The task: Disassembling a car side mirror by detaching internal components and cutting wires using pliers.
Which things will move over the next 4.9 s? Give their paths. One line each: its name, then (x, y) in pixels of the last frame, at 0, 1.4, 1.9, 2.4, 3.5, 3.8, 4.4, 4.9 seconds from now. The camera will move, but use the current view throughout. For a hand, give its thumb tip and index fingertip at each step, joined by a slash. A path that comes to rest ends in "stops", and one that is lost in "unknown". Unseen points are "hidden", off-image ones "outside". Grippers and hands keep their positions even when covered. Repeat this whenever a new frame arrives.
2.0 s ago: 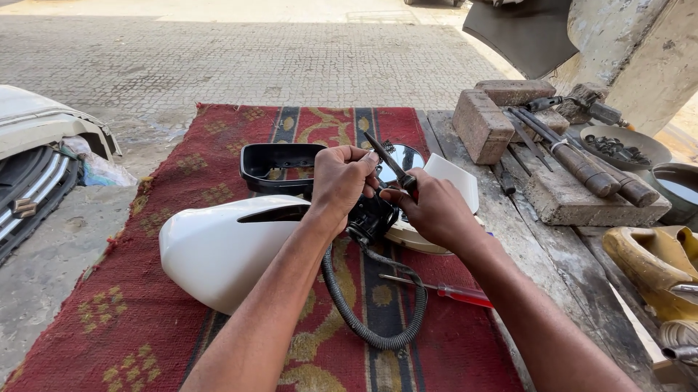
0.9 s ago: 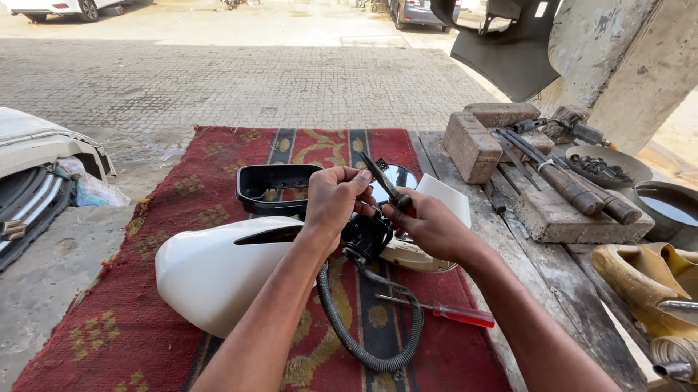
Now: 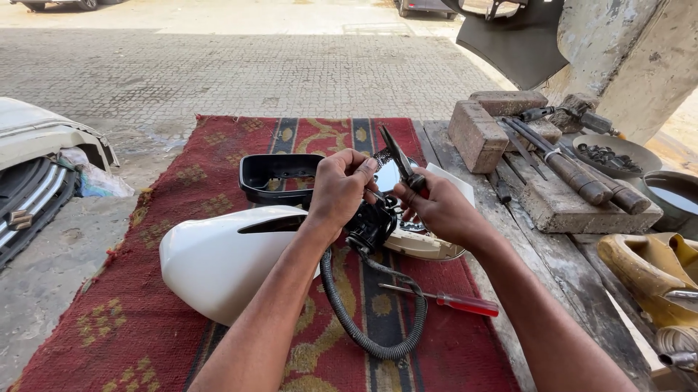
red and grey needle-nose pliers: (409, 176) (400, 184) (402, 183) (402, 182) (402, 185) (402, 184) (402, 186) (424, 165)
right hand: (395, 187)/(398, 191) (388, 199)/(390, 181) (389, 197)/(392, 182) (391, 198)/(391, 176) (393, 202)/(389, 177) (393, 200)/(391, 176) (387, 203)/(389, 187) (405, 167)/(401, 161)

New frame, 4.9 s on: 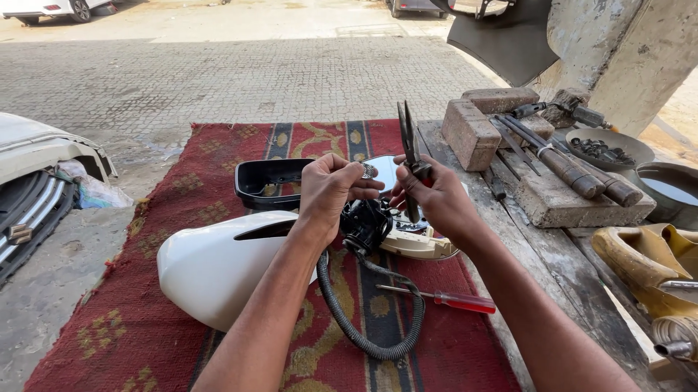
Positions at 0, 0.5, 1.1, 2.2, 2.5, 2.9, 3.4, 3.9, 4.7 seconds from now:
red and grey needle-nose pliers: (414, 167) (398, 181) (395, 185) (403, 176) (427, 155) (384, 241) (376, 314) stops
small black wire connector: hidden hidden hidden (367, 156) (361, 154) (361, 157) (372, 164) (399, 258) hidden
left hand: (362, 170)/(358, 174) (374, 165)/(374, 165) (369, 166)/(371, 171) (361, 163)/(366, 166) (357, 161)/(362, 165) (360, 162)/(364, 168) (369, 170)/(372, 173) (375, 191)/(372, 193) (357, 164)/(360, 169)
right hand: (395, 170)/(392, 163) (384, 194)/(386, 184) (384, 200)/(383, 185) (384, 187)/(395, 176) (413, 159)/(406, 153) (400, 269)/(394, 266) (385, 172)/(392, 183) (389, 247)/(386, 247) (352, 225)/(367, 206)

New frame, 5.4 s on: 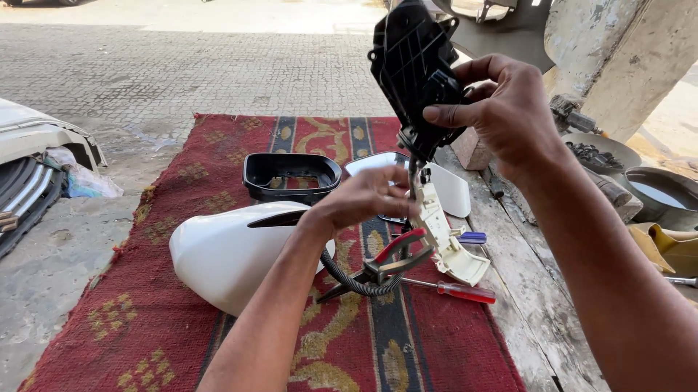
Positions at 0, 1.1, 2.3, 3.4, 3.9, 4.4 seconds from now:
red and grey needle-nose pliers: (373, 271) (374, 225) (380, 235) stops
black mirror mechanism with corrugated cable: (417, 74) (443, 98) (402, 137) (364, 165) stops
cream plastic mirror base cover: (443, 234) (451, 228) (446, 238) (428, 233) stops
left hand: (418, 212)/(423, 188) (383, 198)/(378, 201) (374, 168)/(374, 186) (365, 147)/(342, 159) (353, 144)/(347, 158) (361, 144)/(351, 157)
right hand: (425, 117)/(450, 78) (453, 132)/(474, 95) (424, 172)/(435, 136) (398, 159)/(395, 148) (404, 160)/(401, 157) (395, 177)/(392, 168)

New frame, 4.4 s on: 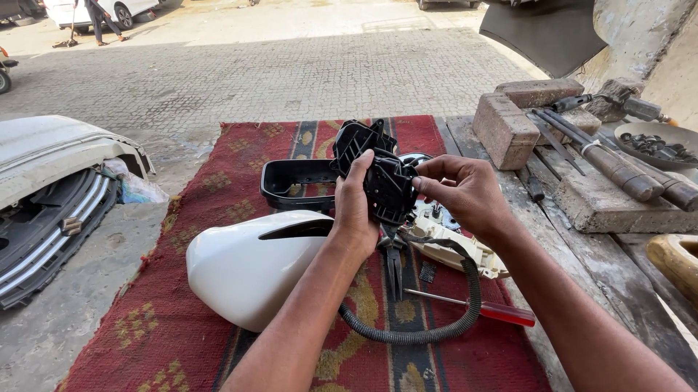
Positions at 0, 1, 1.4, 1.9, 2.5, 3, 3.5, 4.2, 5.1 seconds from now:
black mirror mechanism with corrugated cable: (377, 175) (373, 183) (373, 186) (375, 184) (383, 183) (380, 184) (390, 187) (373, 178) (371, 178)
left hand: (374, 150)/(367, 163) (365, 157)/(375, 161) (364, 157)/(383, 170) (372, 156)/(380, 171) (372, 168)/(367, 184) (376, 165)/(369, 184) (388, 159)/(396, 180) (355, 150)/(375, 172) (343, 153)/(361, 182)
right hand: (413, 184)/(410, 174) (422, 187)/(423, 209) (402, 199)/(402, 195) (424, 175)/(427, 167) (424, 202)/(412, 184) (419, 185)/(402, 182) (425, 173)/(419, 170) (409, 200)/(416, 206) (397, 218)/(401, 229)

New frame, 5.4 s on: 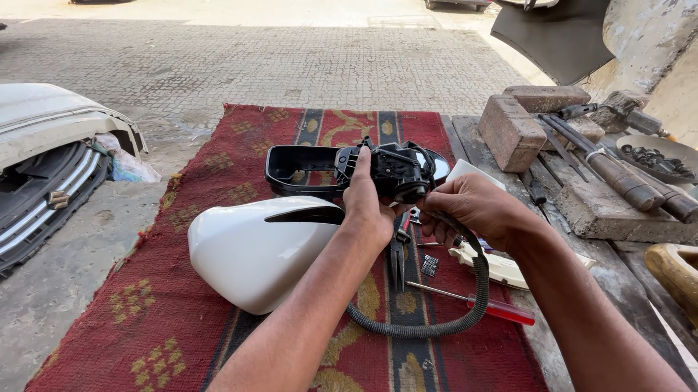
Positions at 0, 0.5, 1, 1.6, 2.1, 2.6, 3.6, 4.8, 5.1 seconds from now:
black mirror mechanism with corrugated cable: (386, 171) (397, 168) (395, 167) (396, 163) (399, 161) (396, 160) (402, 155) (406, 179) (408, 182)
left hand: (364, 145)/(375, 171) (390, 151)/(392, 169) (399, 154)/(397, 173) (403, 156)/(393, 170) (405, 154)/(400, 172) (404, 151)/(393, 167) (390, 145)/(404, 152) (411, 156)/(407, 174) (415, 153)/(409, 177)
right hand: (420, 207)/(422, 220) (425, 184)/(430, 207) (432, 187)/(430, 204) (421, 203)/(429, 219) (428, 193)/(425, 201) (431, 198)/(430, 203) (469, 170)/(462, 174) (435, 147)/(437, 158) (438, 145)/(442, 158)

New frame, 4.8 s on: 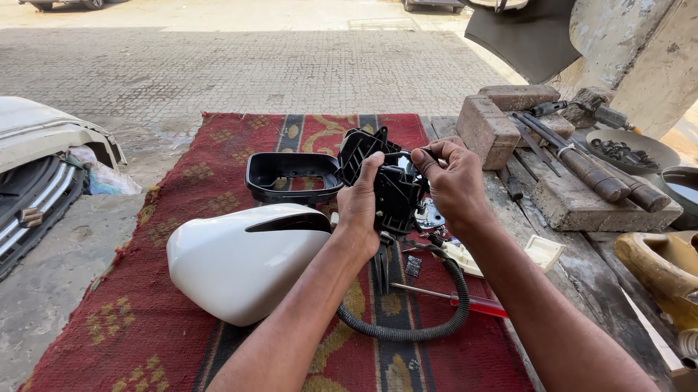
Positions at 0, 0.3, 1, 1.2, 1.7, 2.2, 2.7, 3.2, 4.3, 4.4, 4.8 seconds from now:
black mirror mechanism with corrugated cable: (385, 182) (387, 184) (372, 166) (370, 165) (367, 169) (369, 170) (366, 174) (367, 173) (369, 173) (370, 171) (375, 176)
left hand: (388, 159)/(386, 177) (391, 156)/(388, 180) (358, 145)/(366, 167) (355, 146)/(357, 173) (354, 145)/(351, 177) (359, 151)/(358, 177) (355, 153)/(355, 179) (361, 157)/(354, 188) (362, 154)/(356, 184) (363, 154)/(355, 181) (366, 149)/(365, 172)
right hand: (411, 149)/(414, 159) (414, 147)/(419, 159) (416, 179)/(410, 204) (408, 198)/(405, 210) (401, 209)/(401, 207) (400, 204)/(402, 202) (397, 204)/(400, 198) (392, 207)/(397, 200) (398, 205)/(400, 209) (399, 202)/(401, 206) (423, 153)/(425, 147)

